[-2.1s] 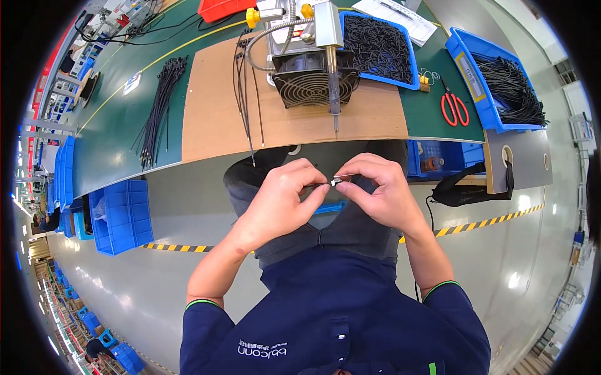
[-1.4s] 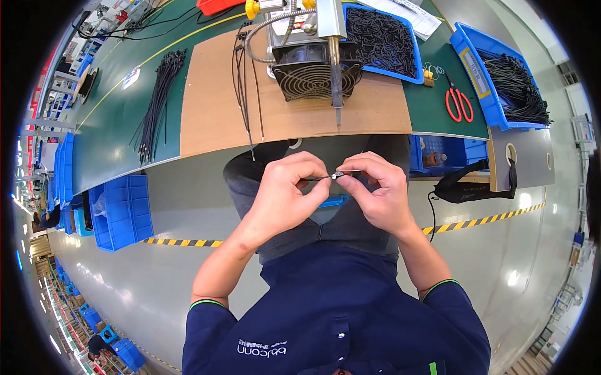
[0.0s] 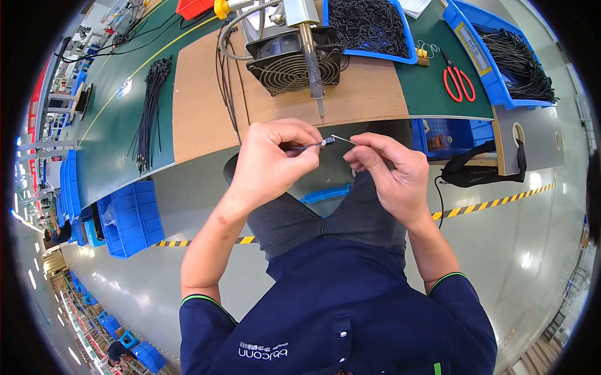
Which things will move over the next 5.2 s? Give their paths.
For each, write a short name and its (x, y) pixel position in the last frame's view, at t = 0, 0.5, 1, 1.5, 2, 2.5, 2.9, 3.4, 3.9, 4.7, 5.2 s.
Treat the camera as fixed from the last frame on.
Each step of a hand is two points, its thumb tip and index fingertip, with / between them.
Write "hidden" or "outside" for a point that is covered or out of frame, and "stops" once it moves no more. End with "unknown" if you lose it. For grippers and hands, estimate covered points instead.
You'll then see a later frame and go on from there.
black cable with metal connector: (315, 144) (313, 134) (314, 130) (312, 126) (312, 125) (312, 127) (315, 145) (320, 167) (316, 167) (141, 133) hidden
thin silver solder wire: (346, 141) (332, 142) (334, 136) (332, 133) (331, 131) (331, 133) (333, 151) (337, 152) (343, 150) (335, 158) (345, 157)
left hand: (310, 152)/(312, 149) (311, 141)/(310, 137) (311, 137)/(312, 132) (310, 133)/(309, 129) (309, 133)/(310, 128) (309, 134)/(310, 130) (311, 150)/(313, 147) (314, 174)/(318, 171) (299, 178)/(298, 168) (134, 91)/(133, 93) (210, 34)/(209, 33)
right hand: (354, 152)/(351, 145) (340, 150)/(348, 149) (341, 145)/(347, 145) (339, 141)/(346, 142) (338, 138)/(342, 138) (337, 141)/(345, 142) (342, 155)/(347, 155) (336, 174)/(333, 157) (341, 168)/(339, 161) (330, 175)/(331, 161) (341, 174)/(342, 162)

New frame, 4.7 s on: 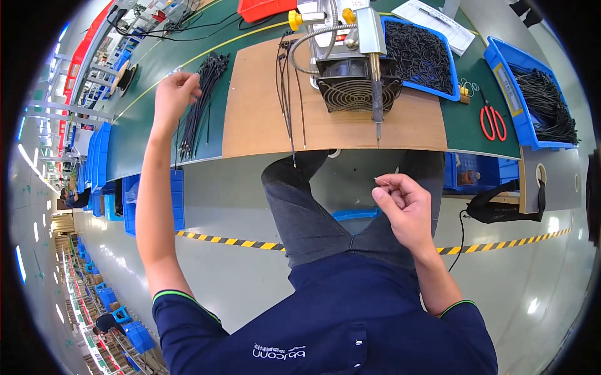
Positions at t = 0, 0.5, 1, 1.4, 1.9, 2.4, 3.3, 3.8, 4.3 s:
black cable with metal connector: hidden (282, 83) (258, 80) (204, 105) (319, 183) (376, 211) stops
left hand: (191, 80)/(189, 82) (270, 42)/(268, 41) (249, 25)/(248, 29) (207, 46)/(212, 51) (309, 186)/(316, 186) (368, 214)/(370, 216) unknown
right hand: (372, 194)/(374, 181) (380, 194)/(382, 183) (435, 145)/(433, 148) (437, 81)/(442, 82) (444, 109)/(441, 107) (385, 207)/(384, 201) (382, 204)/(381, 201) (383, 204)/(382, 201) (379, 209)/(381, 201)

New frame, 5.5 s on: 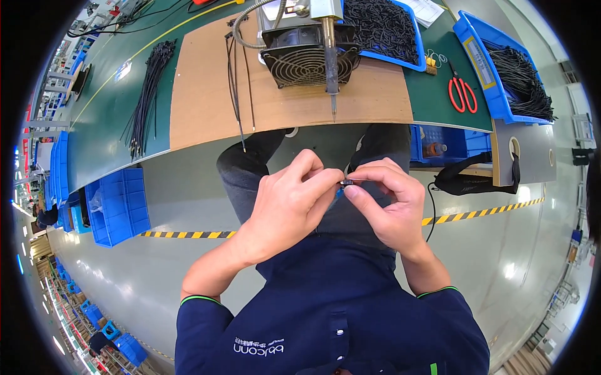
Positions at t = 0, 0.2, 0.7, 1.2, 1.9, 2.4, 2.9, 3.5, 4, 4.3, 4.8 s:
black cable with metal connector: (343, 183) (336, 179) (333, 180) (332, 178) (322, 174) (322, 168) (321, 144) (323, 141) (323, 129) (321, 127) (321, 122)
thin silver solder wire: (359, 181) (360, 175) (358, 173) (358, 172) (359, 171) (361, 156) (352, 152) (345, 146) (344, 136) (343, 134) (342, 128)
left hand: (326, 186)/(333, 176) (326, 187)/(330, 175) (323, 187)/(319, 181) (323, 183)/(318, 181) (321, 181)/(325, 179) (319, 177)/(322, 175) (319, 152)/(319, 151) (322, 147)/(321, 145) (319, 135)/(322, 132) (318, 134)/(321, 130) (318, 128)/(320, 125)
right hand: (349, 191)/(352, 178) (351, 187)/(354, 175) (346, 183)/(351, 174) (343, 183)/(347, 172) (340, 180)/(345, 168) (352, 174)/(351, 161) (362, 159)/(364, 154) (349, 154)/(352, 150) (347, 145)/(354, 144) (347, 143)/(348, 138) (345, 137)/(352, 136)

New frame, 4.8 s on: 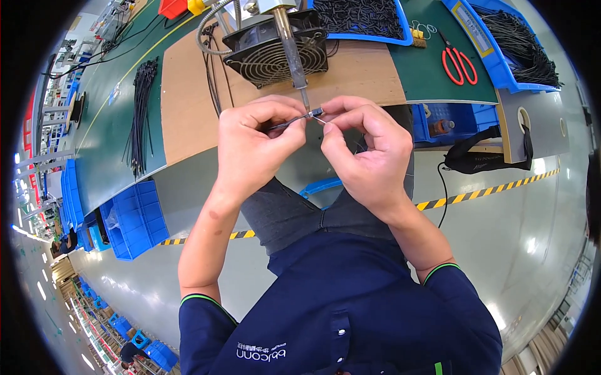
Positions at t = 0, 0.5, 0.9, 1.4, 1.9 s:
black cable with metal connector: (299, 118) (298, 117) (299, 118) (303, 141) (298, 155)
thin silver solder wire: (321, 121) (318, 119) (318, 123) (322, 144) hidden
right hand: (326, 130)/(333, 128) (324, 128)/(326, 124) (325, 131)/(325, 126) (328, 150)/(333, 147) (322, 162)/(328, 162)

